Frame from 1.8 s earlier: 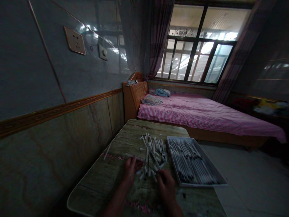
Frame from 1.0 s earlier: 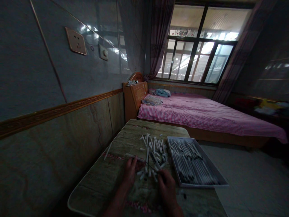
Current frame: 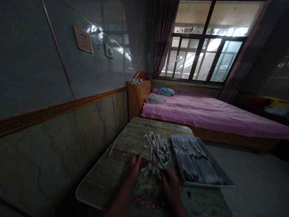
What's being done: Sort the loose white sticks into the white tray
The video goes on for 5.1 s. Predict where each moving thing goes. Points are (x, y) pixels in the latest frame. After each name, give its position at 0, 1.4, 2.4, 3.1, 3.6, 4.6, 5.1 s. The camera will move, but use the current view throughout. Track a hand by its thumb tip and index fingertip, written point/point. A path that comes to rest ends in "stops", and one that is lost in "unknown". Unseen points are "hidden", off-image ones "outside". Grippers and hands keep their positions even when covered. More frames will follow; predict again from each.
white pen barrel: (140, 155) (136, 167) (141, 171) (142, 173) (143, 172) (143, 174) (142, 172)
left hand: (143, 154)/(141, 157) (136, 166)/(136, 166) (145, 171)/(141, 170) (145, 171)/(141, 170) (145, 172)/(140, 170) (146, 173)/(140, 170) (146, 173)/(143, 171)
right hand: (163, 173)/(160, 174) (160, 177)/(157, 175) (154, 174)/(152, 173) (154, 175)/(151, 174) (154, 176)/(151, 175) (153, 174)/(150, 177) (151, 175)/(150, 180)

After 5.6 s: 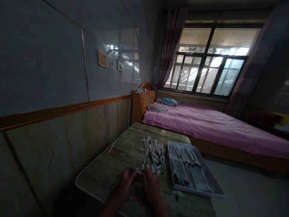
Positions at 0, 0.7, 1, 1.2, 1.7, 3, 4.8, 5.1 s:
white pen barrel: (146, 156) (146, 156) (146, 156) (146, 156) (146, 156) (146, 156) hidden (135, 147)
right hand: (144, 173)/(142, 178) (143, 174)/(142, 179) (144, 174)/(142, 181) (142, 175)/(142, 180) (142, 174)/(142, 172) (173, 175)/(173, 176) (156, 179)/(151, 173) (155, 166)/(153, 164)

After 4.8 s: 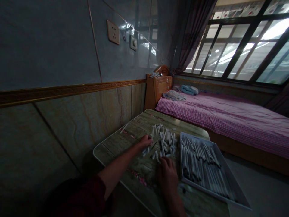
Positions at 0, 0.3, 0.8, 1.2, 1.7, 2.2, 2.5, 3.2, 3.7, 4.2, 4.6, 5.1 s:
right hand: (163, 166)/(159, 159) (164, 154)/(162, 152) (160, 149)/(159, 148) (159, 147)/(158, 147) (156, 150)/(154, 150) (158, 149)/(156, 150) (156, 147)/(154, 147) (150, 154)/(149, 155) (158, 146)/(158, 143) stops

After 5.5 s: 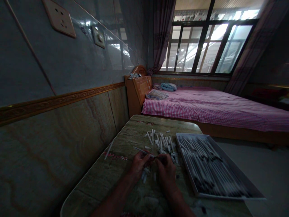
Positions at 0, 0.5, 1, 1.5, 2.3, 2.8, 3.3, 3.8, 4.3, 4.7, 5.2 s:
white pen barrel: (144, 151) (144, 151) (145, 152) (143, 151) (145, 153) (144, 154) (145, 153) (144, 156) (161, 148) (163, 161) (154, 179)
left hand: (151, 155)/(148, 153) (151, 154)/(148, 153) (150, 154)/(148, 152) (150, 154)/(148, 152) (151, 155)/(148, 154) (153, 157)/(150, 157) (153, 158)/(150, 157) (154, 161)/(151, 161) (153, 179)/(152, 175) (147, 176)/(149, 176) (133, 182)/(136, 182)
right hand: (158, 159)/(158, 159) (158, 158)/(158, 159) (156, 159)/(156, 155) (158, 158)/(156, 156) (157, 158)/(156, 158) (158, 158)/(155, 165) (157, 160)/(154, 166) (155, 160)/(154, 166) (171, 153)/(164, 158) (178, 174)/(173, 171) (171, 184)/(166, 181)

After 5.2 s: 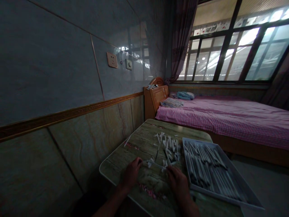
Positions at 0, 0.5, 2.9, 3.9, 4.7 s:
white pen barrel: (156, 165) (154, 167) (162, 153) (139, 153) (136, 154)
left hand: (141, 164)/(143, 165) (142, 166)/(145, 167) (149, 159)/(151, 159) (142, 153)/(143, 155) (140, 152)/(140, 154)
right hand: (168, 170)/(165, 169) (168, 172)/(165, 171) (167, 162)/(167, 162) (168, 156)/(166, 155) (157, 162)/(155, 162)

